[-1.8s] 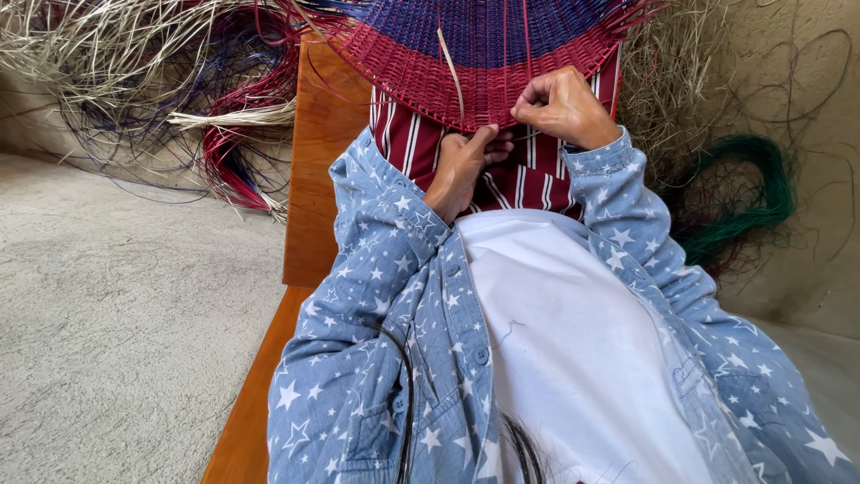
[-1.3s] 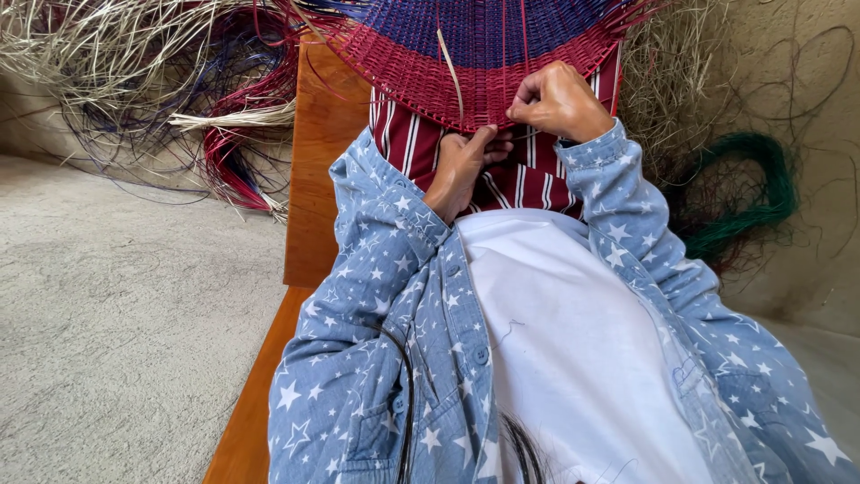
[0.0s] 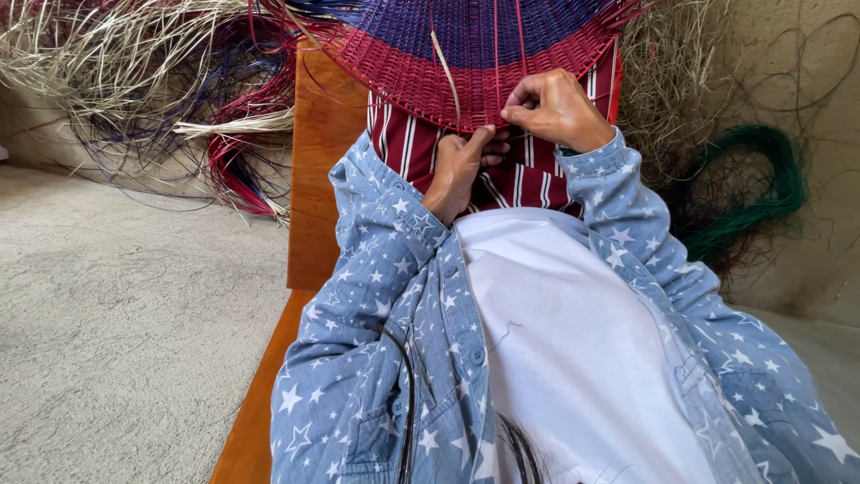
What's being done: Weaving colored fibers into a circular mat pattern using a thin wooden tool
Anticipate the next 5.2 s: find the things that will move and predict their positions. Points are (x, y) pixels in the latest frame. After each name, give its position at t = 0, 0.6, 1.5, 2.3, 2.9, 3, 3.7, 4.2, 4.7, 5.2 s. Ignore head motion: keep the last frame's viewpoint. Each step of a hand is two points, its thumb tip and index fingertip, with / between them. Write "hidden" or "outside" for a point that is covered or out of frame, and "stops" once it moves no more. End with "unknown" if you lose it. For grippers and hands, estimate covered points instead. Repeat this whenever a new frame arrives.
woven red, purple and cream mat: (470, 50) (470, 48) (471, 50) (480, 39) (473, 42) (475, 42) (473, 43) (507, 42) (504, 44) (501, 47)
thin pale wooden stick: (447, 74) (447, 74) (447, 74) (444, 62) (453, 60) (420, 75) (441, 79) (456, 58) (448, 61) (446, 65)
left hand: (493, 127)/(504, 131) (490, 126)/(503, 131) (491, 126)/(502, 129) (486, 113)/(487, 106) (485, 115)/(477, 112) (472, 117)/(461, 115) (432, 111)/(418, 117) (517, 107)/(508, 107) (512, 101)/(504, 82) (508, 104)/(509, 102)
right hand: (503, 112)/(506, 113) (505, 107)/(505, 115) (504, 110)/(502, 114) (522, 120)/(533, 101) (529, 122)/(540, 116) (525, 125)/(536, 118) (524, 121)/(533, 103) (506, 111)/(499, 99) (515, 102)/(508, 98) (507, 120)/(510, 113)

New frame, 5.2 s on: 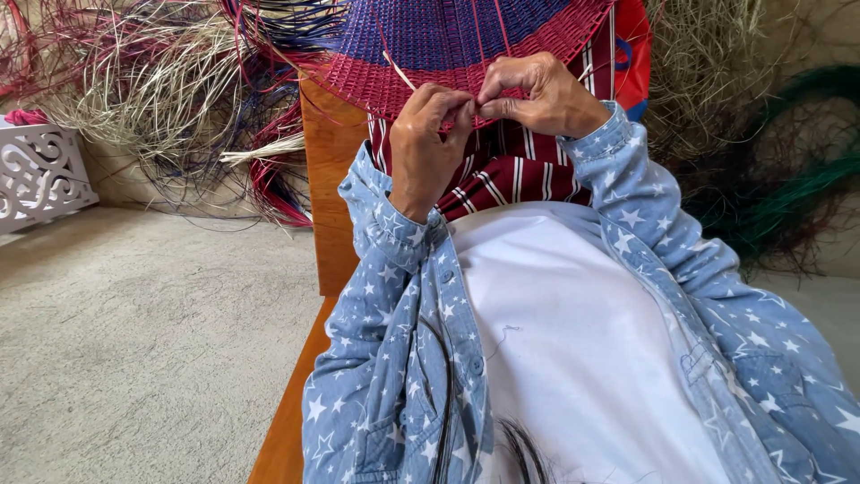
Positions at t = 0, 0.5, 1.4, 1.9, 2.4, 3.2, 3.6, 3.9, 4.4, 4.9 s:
left hand: (470, 102)/(471, 100) (476, 156)/(481, 155) (485, 118)/(500, 121) (486, 118)/(503, 123) stops
right hand: (478, 116)/(481, 109) (498, 89)/(494, 87) (490, 100)/(496, 100) (504, 99)/(503, 102) (496, 99)/(501, 102) (486, 103)/(490, 105) (492, 102)/(492, 105) (488, 101)/(493, 103) (486, 102)/(489, 106) (493, 100)/(496, 105)

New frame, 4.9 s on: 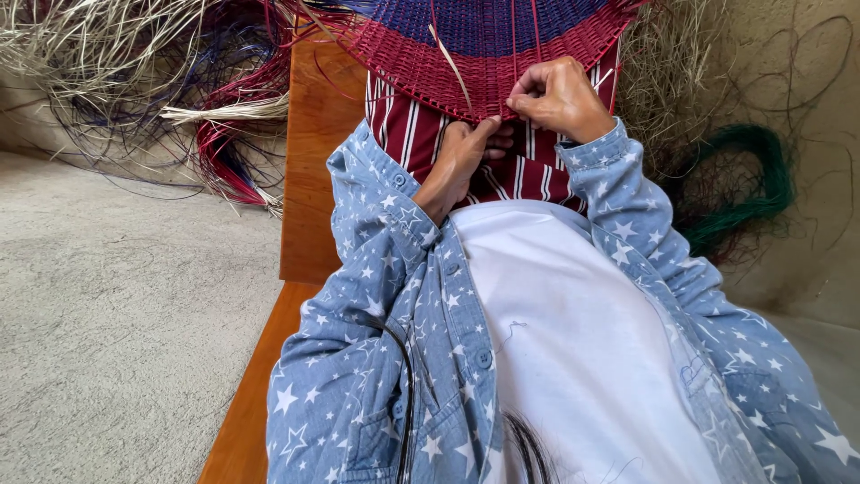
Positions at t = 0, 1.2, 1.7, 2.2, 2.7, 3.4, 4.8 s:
thin pale wooden stick: (453, 66) (453, 66) (494, 52) (473, 58) (457, 51) (455, 119) (410, 103)
left hand: (499, 117)/(512, 128) (495, 127)/(491, 122) (506, 104)/(496, 96) (473, 95)/(466, 91) (507, 106)/(496, 102) (446, 111)/(436, 110) (479, 112)/(479, 103)
right hand: (510, 99)/(513, 104) (508, 103)/(513, 102) (509, 101)/(514, 99) (511, 108)/(516, 104) (515, 110)/(521, 105) (524, 110)/(522, 108) (514, 92)/(504, 89)

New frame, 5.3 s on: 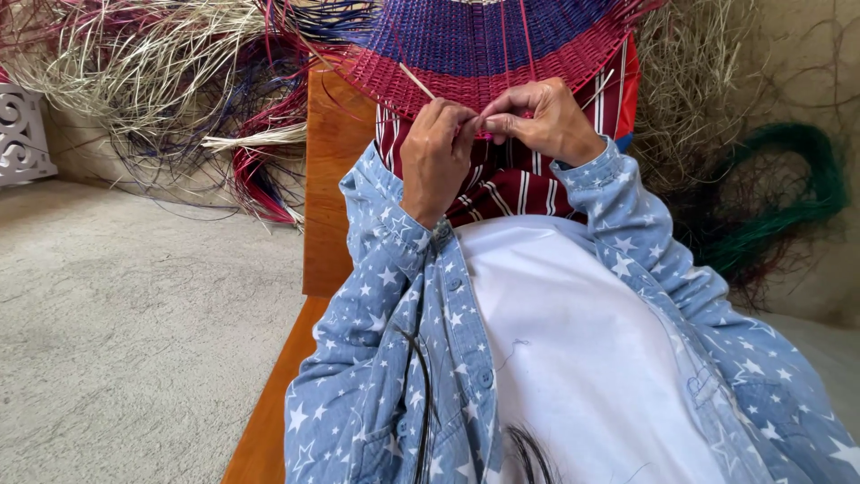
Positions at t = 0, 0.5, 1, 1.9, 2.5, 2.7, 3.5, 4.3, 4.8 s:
thin pale wooden stick: (422, 86) (430, 98) (428, 106) (417, 122) (424, 123) (425, 123) (431, 122) (445, 96) (438, 93)
left hand: (479, 116)/(472, 120) (487, 139)/(488, 143) (473, 124)/(496, 133) (480, 136)/(494, 142) (487, 135)/(503, 142) (487, 135)/(504, 143) (488, 134)/(503, 142) (498, 158)/(469, 188) (509, 124)/(504, 116)
right hand: (482, 125)/(478, 121) (494, 108)/(494, 109) (493, 120)/(494, 119) (496, 125)/(495, 121) (501, 126)/(499, 120) (500, 126)/(500, 122) (491, 125)/(495, 124) (496, 125)/(499, 123) (517, 130)/(501, 123)

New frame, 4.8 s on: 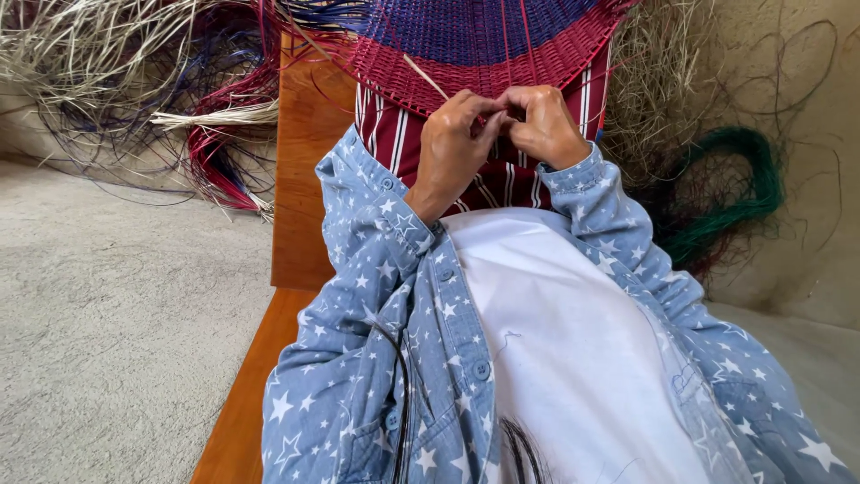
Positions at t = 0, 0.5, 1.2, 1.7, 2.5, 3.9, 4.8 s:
woven red, purple and cream mat: (481, 44) (482, 46) (483, 45) (484, 46) (489, 47) (489, 3) (509, 12)
left hand: (504, 115)/(499, 107) (529, 124)/(524, 104) (493, 100)/(496, 96) (485, 97)/(488, 94) (493, 88)/(496, 85) (494, 95)/(498, 86) (488, 106)/(492, 105)
right hand: (508, 122)/(492, 114) (486, 122)/(514, 130) (501, 101)/(499, 102) (493, 109)/(494, 95) (499, 94)/(502, 90) (496, 93)/(496, 87) (494, 106)/(493, 109)

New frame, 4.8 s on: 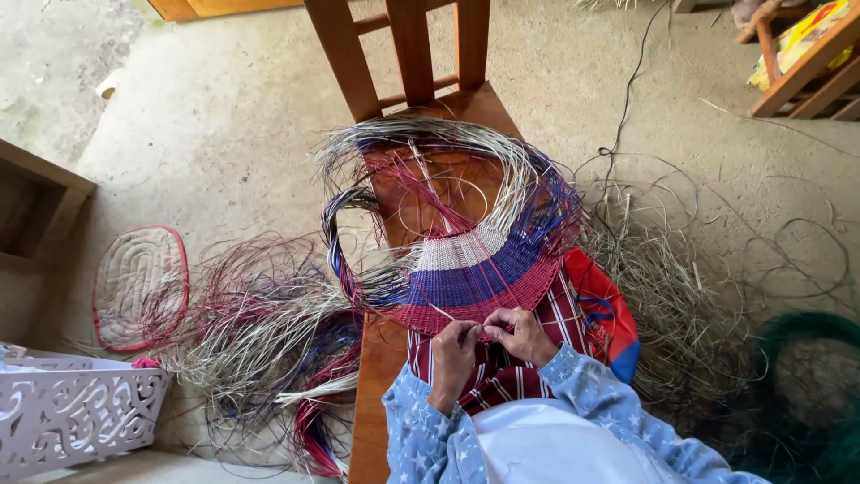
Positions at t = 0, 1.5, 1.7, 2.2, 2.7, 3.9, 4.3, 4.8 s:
left hand: (477, 326)/(479, 326) (466, 321)/(466, 321) (465, 322)/(466, 323) (463, 321)/(461, 325) (467, 326)/(464, 333) (472, 332)/(473, 330) (477, 332)/(477, 331) (481, 321)/(482, 320)

